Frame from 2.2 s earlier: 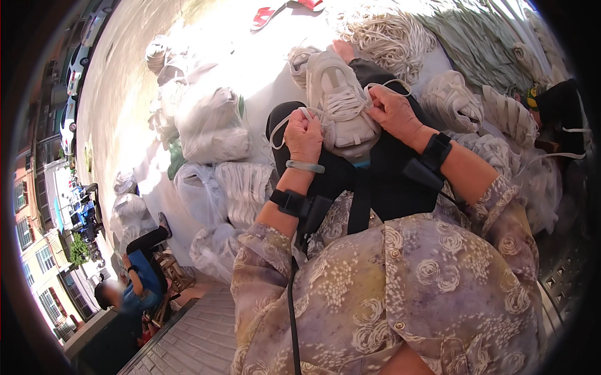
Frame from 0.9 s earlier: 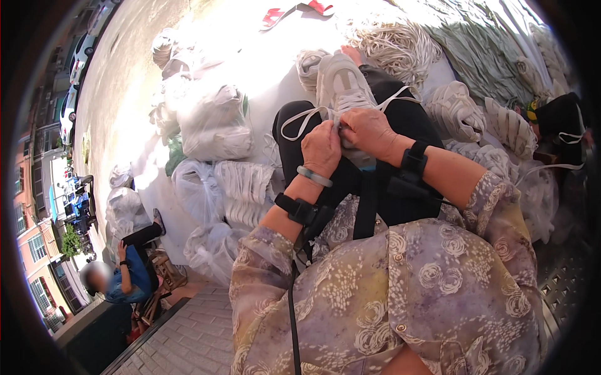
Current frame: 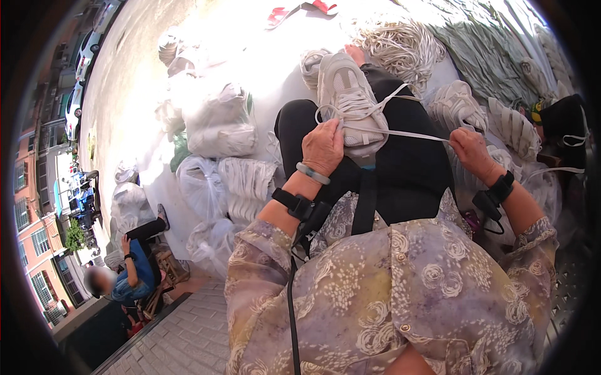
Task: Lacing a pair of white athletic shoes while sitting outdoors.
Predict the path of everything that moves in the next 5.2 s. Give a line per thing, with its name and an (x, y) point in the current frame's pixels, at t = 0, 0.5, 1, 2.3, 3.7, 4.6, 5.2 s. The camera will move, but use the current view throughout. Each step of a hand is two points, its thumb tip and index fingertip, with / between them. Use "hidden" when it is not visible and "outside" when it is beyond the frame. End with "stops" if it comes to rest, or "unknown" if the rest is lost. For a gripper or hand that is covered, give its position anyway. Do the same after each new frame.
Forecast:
white shoelace: (362, 117) (353, 105) (348, 105) (351, 113) (357, 114) (359, 122) (352, 116)
left hand: (341, 131)/(338, 121) (366, 123)/(366, 123) (366, 122)/(361, 120) (318, 112)/(308, 105) (331, 137)/(325, 123) (302, 177)/(303, 177) (275, 173)/(267, 179)
right hand: (453, 143)/(456, 142) (380, 128)/(383, 117) (371, 120)/(373, 119) (384, 134)/(385, 119) (458, 125)/(458, 122) (478, 123)/(481, 122) (434, 123)/(437, 127)

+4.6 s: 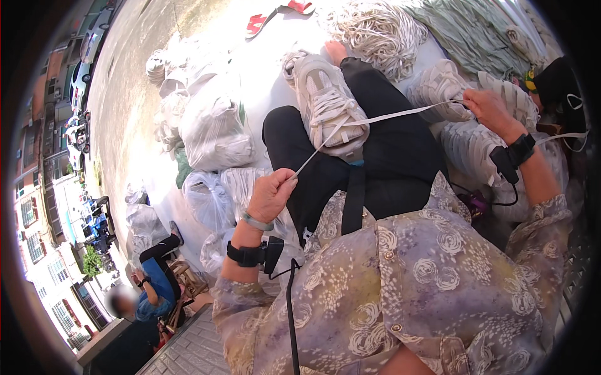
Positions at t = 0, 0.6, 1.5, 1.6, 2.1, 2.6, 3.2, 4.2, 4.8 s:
white laced sneaker upper: (331, 107) (331, 107) (331, 96) (330, 96) (329, 97) (328, 96) (323, 93) (333, 101) (332, 102)
white shoelace: (340, 119) (334, 113) (339, 103) (338, 103) (338, 103) (338, 103) (336, 98) (335, 109) (334, 110)
left hand: (293, 182)/(294, 180) (269, 180)/(262, 187) (353, 126)/(353, 119) (352, 125)/(353, 118) (352, 122)/(352, 115) (353, 119)/(354, 114) (344, 115)/(344, 117) (249, 138)/(260, 141) (280, 144)/(284, 147)
right hand: (467, 100)/(470, 99) (419, 108)/(423, 111) (358, 104)/(364, 108) (357, 104)/(363, 109) (356, 109)/(363, 112) (357, 113)/(363, 115) (355, 123)/(360, 117) (363, 107)/(366, 105) (369, 96)/(368, 96)

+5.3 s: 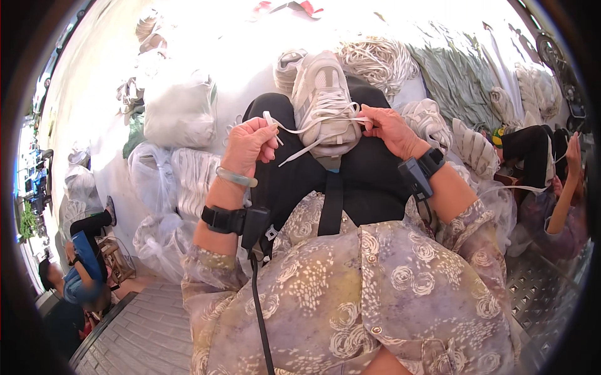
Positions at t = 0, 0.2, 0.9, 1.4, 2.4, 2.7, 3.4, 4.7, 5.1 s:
white shoelace: (329, 114) (327, 114) (330, 103) (330, 102) (329, 102) (328, 103) (328, 103) (327, 104) (333, 115)
left hand: (271, 123)/(271, 129) (288, 124)/(287, 127) (311, 115)/(309, 117) (307, 117)/(304, 119) (310, 113)/(309, 118) (311, 112)/(309, 116) (312, 114)/(310, 118) (298, 101)/(299, 105) (305, 123)/(306, 122)
right hand: (365, 109)/(363, 119) (372, 99)/(369, 108) (331, 131)/(332, 136) (330, 129)/(330, 131) (330, 129)/(330, 131) (330, 130)/(329, 134) (329, 130)/(327, 134) (333, 130)/(334, 131) (384, 142)/(387, 146)

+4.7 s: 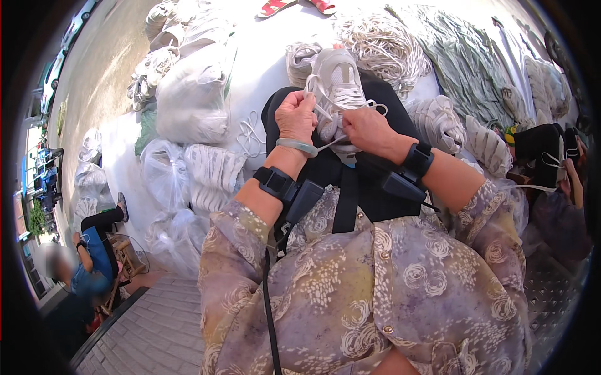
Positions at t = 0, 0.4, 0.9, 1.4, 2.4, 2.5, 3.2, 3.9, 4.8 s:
white laced sneaker upper: (338, 96) (347, 101) (347, 101) (347, 101) (347, 101) (347, 101) (347, 101) (337, 101) (401, 88)
white shoelace: (342, 99) (349, 110) (348, 110) (344, 107) (340, 108) (340, 108) (342, 109) (358, 108) (430, 91)
left hand: (313, 97)/(314, 100) (320, 118)/(321, 117) (312, 111)/(314, 109) (319, 101)/(313, 115) (300, 102)/(299, 105) (298, 103)/(297, 106) (268, 121)/(269, 123) (228, 173)/(229, 173) (329, 123)/(318, 113)
right hand: (348, 125)/(350, 127) (399, 138)/(403, 142) (380, 115)/(384, 123) (376, 100)/(378, 104) (371, 111)/(374, 115) (371, 110)/(374, 115) (380, 101)/(377, 110) (381, 125)/(380, 112) (425, 113)/(415, 117)

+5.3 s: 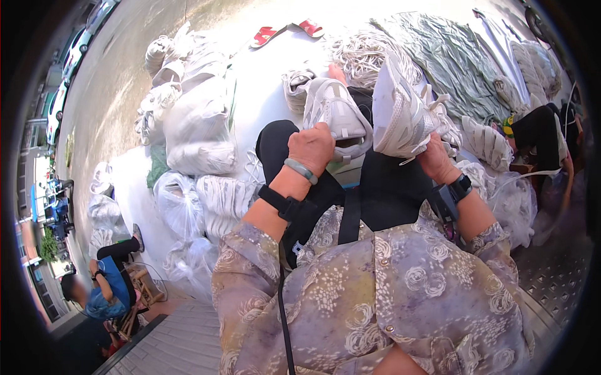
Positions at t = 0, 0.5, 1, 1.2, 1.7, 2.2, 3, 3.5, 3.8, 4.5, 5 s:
white laced sneaker upper: (401, 111) (416, 101) (412, 126) (403, 150) (379, 139) (402, 103) (416, 122) (352, 125) (337, 124) hidden hidden
white shoelace: (433, 111) (452, 112) (444, 134) (425, 153) (402, 140) (419, 114) (427, 124) (367, 128) (343, 122) hidden hidden
white unlaced sneaker uppers: (338, 117) (301, 76) (298, 87) (302, 96) (298, 83) (274, 80) (241, 73) (286, 49) (302, 59) (326, 107) (338, 113)
left hand: (323, 135)/(319, 139) (259, 74)/(256, 73) (258, 88)/(260, 88) (265, 90)/(268, 95) (261, 69)/(266, 73) (224, 77)/(224, 78) (198, 81)/(196, 79) (237, 53)/(240, 69) (252, 64)/(254, 79) (282, 119)/(278, 129) (312, 126)/(307, 131)
right hand: (415, 134)/(406, 132) (424, 129)/(412, 118) (421, 134)/(411, 125) (412, 128)/(403, 122) (416, 118)/(406, 106) (444, 98)/(432, 86) (450, 111)/(444, 104) (395, 123)/(396, 123) (368, 130)/(372, 132) (355, 117)/(361, 125) (369, 114)/(374, 113)

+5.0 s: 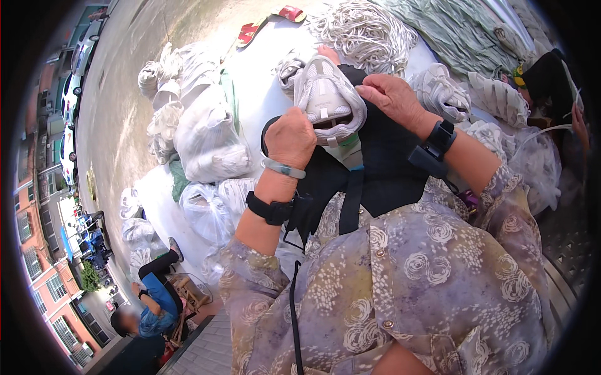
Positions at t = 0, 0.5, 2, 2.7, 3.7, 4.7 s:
white unlaced sneaker uppers: (328, 98) (319, 108) (335, 115) (336, 111) (327, 108) (327, 108)
white shoelace: hidden hidden hidden hidden (401, 59) (364, 98)
left hand: (303, 118)/(300, 123) (296, 131)/(293, 134) (331, 164)/(324, 159) (330, 171)/(323, 161) (352, 143)/(356, 147) (326, 143)/(327, 149)
right hand: (359, 92)/(366, 89) (339, 123)/(346, 112) (372, 78)/(378, 81) (400, 85)/(401, 84) outside (388, 80)/(392, 81)

